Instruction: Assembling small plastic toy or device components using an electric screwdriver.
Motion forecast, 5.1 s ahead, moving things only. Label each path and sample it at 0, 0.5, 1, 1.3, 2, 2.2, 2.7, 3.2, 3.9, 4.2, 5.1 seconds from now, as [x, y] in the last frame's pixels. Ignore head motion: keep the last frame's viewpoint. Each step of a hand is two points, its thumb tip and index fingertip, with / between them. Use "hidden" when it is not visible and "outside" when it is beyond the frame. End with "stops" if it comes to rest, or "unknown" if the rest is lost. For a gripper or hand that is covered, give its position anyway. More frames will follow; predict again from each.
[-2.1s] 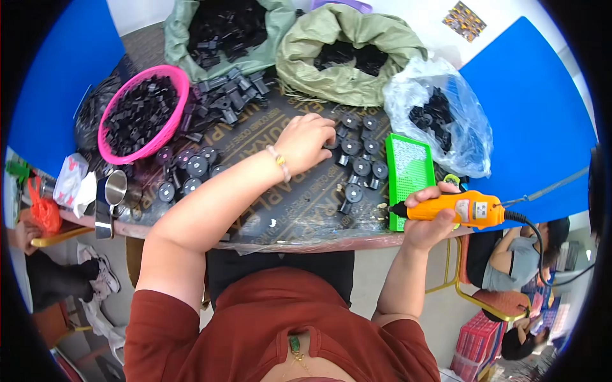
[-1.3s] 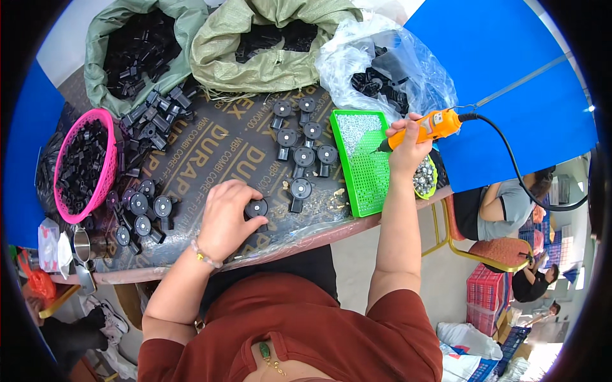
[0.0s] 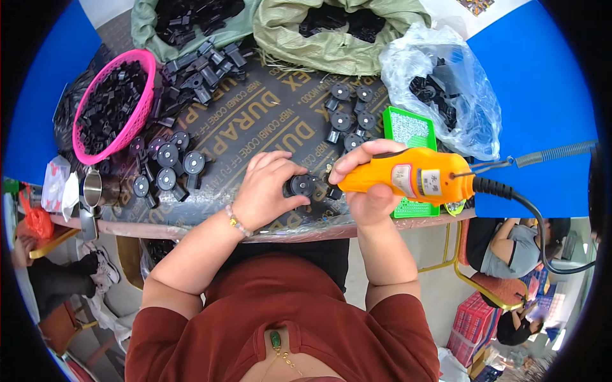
orange electric screwdriver: [406, 176] [388, 172] [425, 155] [472, 149] [483, 184] [417, 189] [374, 169] [448, 162] [472, 155] [478, 165] [406, 187]
right hand: [383, 192]/[370, 140] [359, 188]/[351, 145] [410, 164]/[395, 128] [463, 136]/[461, 133] [481, 185]/[469, 149] [409, 211]/[386, 148] [342, 184]/[334, 143] [433, 164]/[426, 129] [466, 143]/[463, 138] [472, 153]/[469, 143] [392, 210]/[371, 154]

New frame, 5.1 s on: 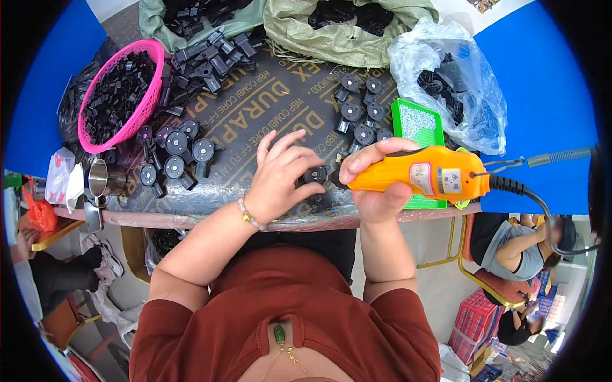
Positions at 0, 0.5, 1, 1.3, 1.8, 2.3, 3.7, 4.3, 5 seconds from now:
orange electric screwdriver: [419, 173] [392, 188] [457, 193] [460, 198] [489, 195] [482, 155] [411, 153] [423, 153] [483, 173]
round black plastic component: [315, 176] [317, 175] [197, 141] [158, 140] stops
round black plastic component: [354, 167] [354, 167] [354, 167] [354, 167] [355, 166] [316, 176] stops
left hand: [316, 188]/[319, 168] [317, 189]/[322, 163] [212, 155]/[196, 128] [171, 146]/[152, 116] [350, 179]/[357, 163] [313, 190]/[323, 166] [314, 190]/[317, 161] stops
right hand: [406, 194]/[385, 141] [356, 200]/[353, 159] [460, 207]/[440, 149] [464, 208]/[449, 161] [488, 191]/[485, 165] [477, 143]/[475, 138] [400, 169]/[380, 125] [407, 167]/[397, 125] [479, 162]/[477, 152]

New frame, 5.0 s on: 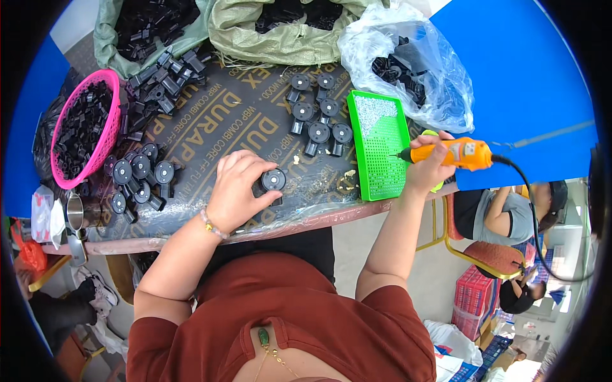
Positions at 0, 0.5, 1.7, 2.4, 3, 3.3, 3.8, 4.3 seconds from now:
orange electric screwdriver: [450, 154] [375, 169] [333, 151] [448, 150] [447, 151] [447, 186] [365, 176] [353, 157]
right hand: [444, 143]/[442, 133] [367, 199]/[336, 138] [287, 171]/[291, 137] [439, 138]/[438, 132] [440, 142]/[439, 135] [446, 200]/[432, 147] [348, 197]/[327, 152] [335, 173]/[325, 137]

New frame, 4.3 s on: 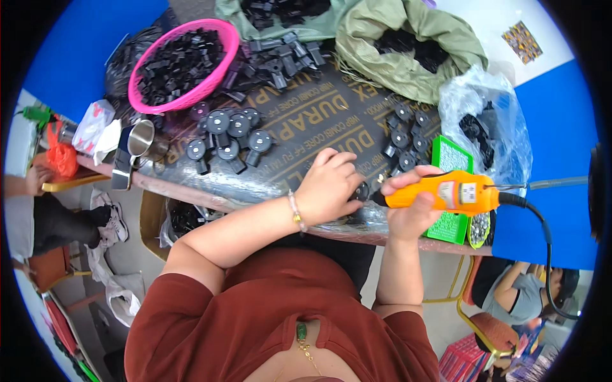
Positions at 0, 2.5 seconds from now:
orange electric screwdriver: [442, 193] [493, 223]
bunch of round black plastic components: [227, 138] [172, 241]
left hand: [356, 204]/[362, 180] [180, 237]/[166, 228]
right hand: [432, 200]/[424, 168] [183, 257]/[177, 229]

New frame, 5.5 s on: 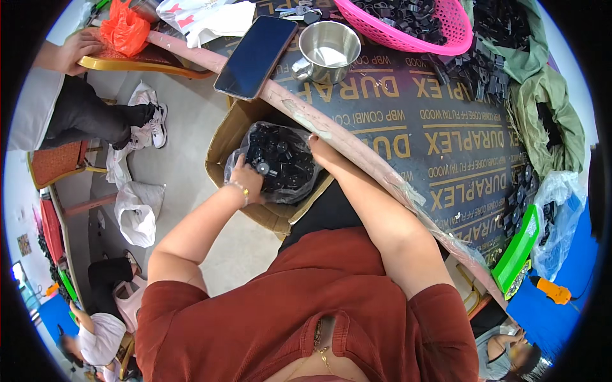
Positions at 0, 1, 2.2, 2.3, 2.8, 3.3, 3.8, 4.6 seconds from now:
clear plastic bag of round black components: [275, 162] [256, 171] [325, 158] [325, 158] [325, 158] [325, 158] [325, 158] [288, 159]
left hand: [260, 194]/[254, 178] [207, 172]/[206, 173] [282, 199]/[271, 188] [278, 201]/[264, 192] [283, 200]/[274, 201] [273, 151]/[266, 148] [287, 207]/[291, 196] [281, 147]/[279, 139]
right hand: [311, 136]/[315, 134] [320, 152]/[317, 139] [349, 238]/[347, 209] [362, 251]/[359, 223] [375, 246]/[370, 221] [406, 255]/[401, 226] [414, 248]/[414, 217] [298, 181]/[299, 177]

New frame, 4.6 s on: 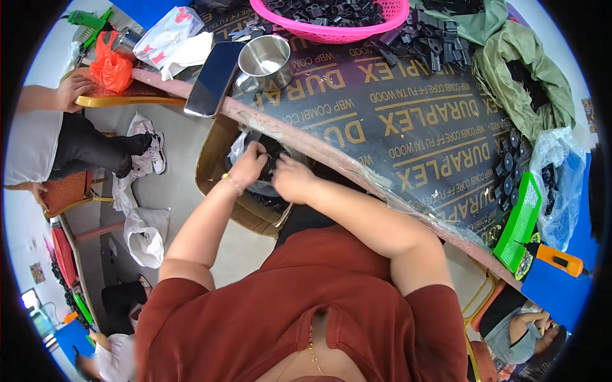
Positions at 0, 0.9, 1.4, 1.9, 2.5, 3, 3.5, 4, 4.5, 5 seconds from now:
orange electric screwdriver: [558, 260] [558, 260] [558, 260] [565, 259] [564, 240] [561, 236] [568, 257] [559, 222] [555, 213] [563, 232]
round black plastic component: hidden hidden [529, 152] [512, 140] [513, 134] [490, 194] [485, 193] stops
left hand: [264, 154]/[262, 148] [268, 172]/[275, 168] [489, 170]/[497, 159] [504, 143]/[507, 137] [502, 137]/[503, 122] [467, 200]/[480, 181] stops
right hand: [282, 185]/[284, 181] [312, 226]/[301, 204] [544, 290]/[559, 296] [559, 254]/[566, 236] [560, 223]/[562, 223] [561, 222]/[559, 221] [564, 268]/[566, 234] [548, 227]/[545, 195] [540, 210]/[536, 187] [564, 218]/[561, 217]

